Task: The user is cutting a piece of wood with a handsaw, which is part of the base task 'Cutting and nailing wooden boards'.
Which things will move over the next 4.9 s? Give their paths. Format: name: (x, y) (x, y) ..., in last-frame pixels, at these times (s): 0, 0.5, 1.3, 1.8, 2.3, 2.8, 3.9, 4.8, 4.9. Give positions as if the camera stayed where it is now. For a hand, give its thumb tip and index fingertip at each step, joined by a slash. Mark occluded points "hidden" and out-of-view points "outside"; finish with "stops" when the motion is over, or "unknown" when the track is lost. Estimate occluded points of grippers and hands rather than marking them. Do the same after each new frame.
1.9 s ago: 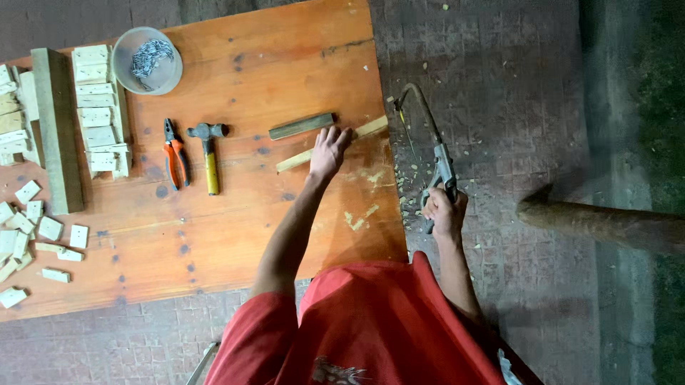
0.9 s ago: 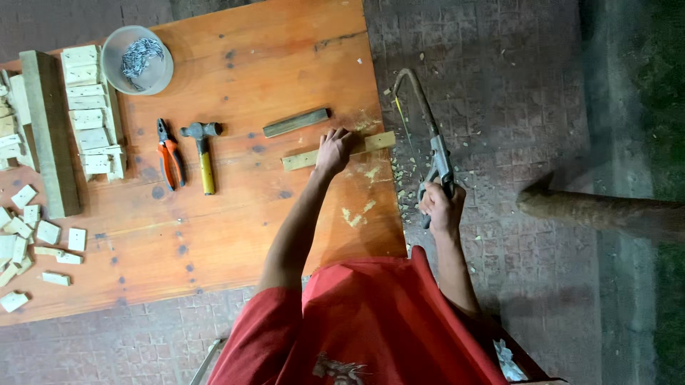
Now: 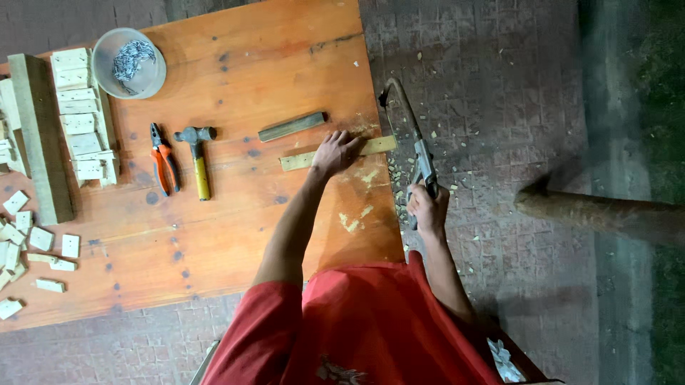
hacksaw with grey handle: (418, 145) (413, 145) (402, 113) (409, 130) (410, 137) (399, 114) (426, 102) (413, 135) (412, 136)
right hand: (410, 184)/(418, 206) (407, 187)/(415, 211) (398, 140)/(400, 155) (401, 159)/(408, 166) (405, 172)/(406, 197) (395, 146)/(398, 157) (422, 126)/(430, 145) (412, 173)/(418, 194) (409, 177)/(415, 197)

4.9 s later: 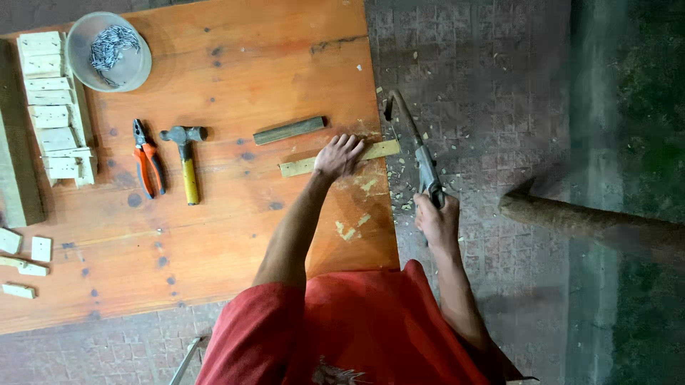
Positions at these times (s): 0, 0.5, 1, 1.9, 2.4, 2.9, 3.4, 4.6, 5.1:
hacksaw with grey handle: (422, 155) (403, 112) (421, 151) (407, 113) (428, 162) (404, 113) (428, 157) (415, 144) (422, 168)
right hand: (416, 196)/(423, 218) (398, 135)/(399, 148) (413, 188)/(416, 207) (400, 134)/(400, 149) (416, 199)/(423, 223) (397, 129)/(400, 146) (421, 192)/(427, 208) (407, 174)/(409, 192) (412, 211)/(418, 237)

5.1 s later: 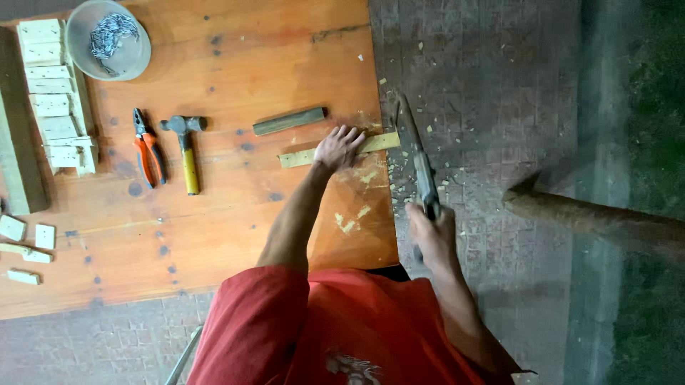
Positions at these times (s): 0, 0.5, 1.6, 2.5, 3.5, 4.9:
hacksaw with grey handle: (421, 164) (406, 109) (403, 106) (417, 130) (410, 126) (424, 144)
left hand: (361, 159)/(364, 136) (362, 159)/(363, 140) (361, 156)/(365, 136) (358, 160)/(364, 138) (359, 164)/(358, 149) (361, 157)/(359, 135)
right hand: (409, 207)/(415, 233) (399, 132)/(399, 146) (395, 117)/(398, 130) (404, 150)/(414, 168) (403, 140)/(400, 160) (414, 167)/(418, 191)

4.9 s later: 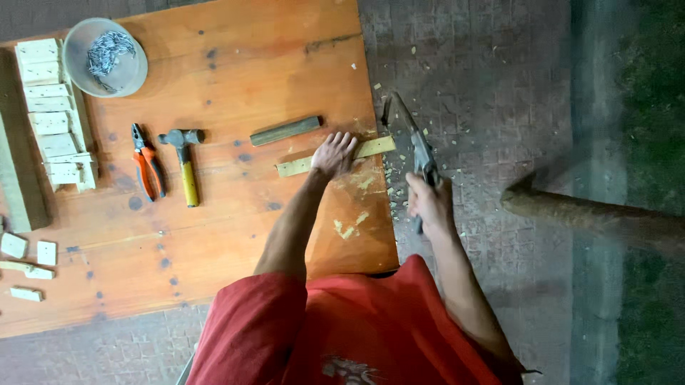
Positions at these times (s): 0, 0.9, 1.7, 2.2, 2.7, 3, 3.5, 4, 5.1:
hacksaw with grey handle: (418, 150) (415, 162) (398, 118) (414, 166) (393, 125) (395, 125) (405, 145) (395, 121) (397, 119)
right hand: (409, 172)/(414, 197) (405, 193)/(411, 222) (392, 135)/(395, 148) (402, 203)/(411, 223) (387, 147)/(389, 160) (392, 150)/(396, 165) (397, 171)/(405, 190) (388, 133)/(392, 147) (390, 140)/(393, 151)

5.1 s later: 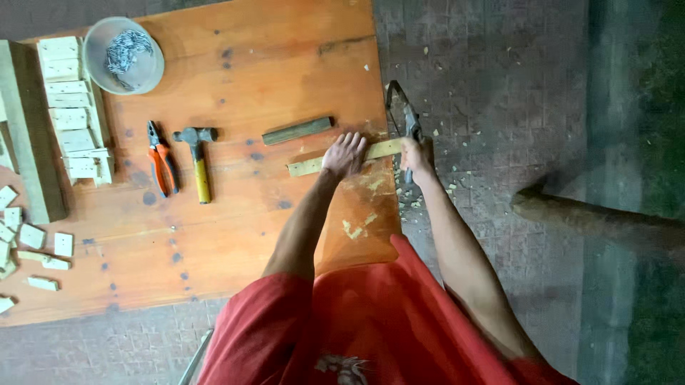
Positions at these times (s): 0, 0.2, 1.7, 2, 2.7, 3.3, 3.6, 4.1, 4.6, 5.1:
hacksaw with grey handle: (409, 122) (407, 120) (425, 162) (419, 149) (414, 131) (435, 172) (422, 163) (414, 132) (411, 128) (428, 171)
right hand: (402, 142)/(404, 154) (401, 139)/(401, 161) (413, 191)/(420, 207) (407, 174)/(418, 190) (405, 152)/(403, 172) (421, 204)/(433, 227) (406, 191)/(417, 211) (407, 146)/(411, 162) (404, 151)/(406, 164) (413, 198)/(423, 220)

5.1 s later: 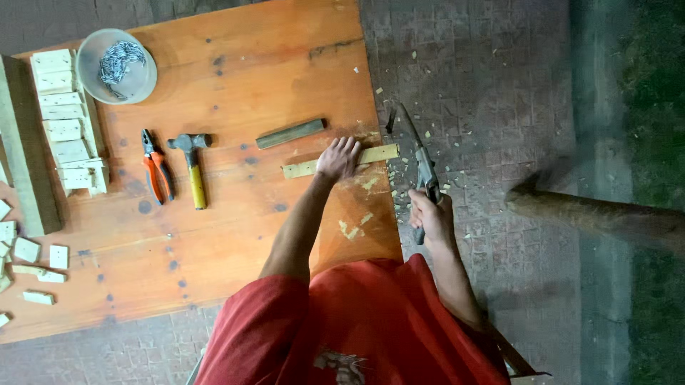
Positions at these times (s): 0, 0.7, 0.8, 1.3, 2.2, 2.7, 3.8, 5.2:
hacksaw with grey handle: (422, 164) (409, 128) (409, 129) (428, 171) (423, 165) (411, 127) (439, 125) (424, 163)
right hand: (409, 191)/(419, 212) (398, 152)/(403, 166) (398, 155)/(403, 169) (416, 209)/(425, 228) (409, 203)/(413, 222) (403, 157)/(405, 171) (433, 155)/(442, 173) (413, 197)/(422, 216)

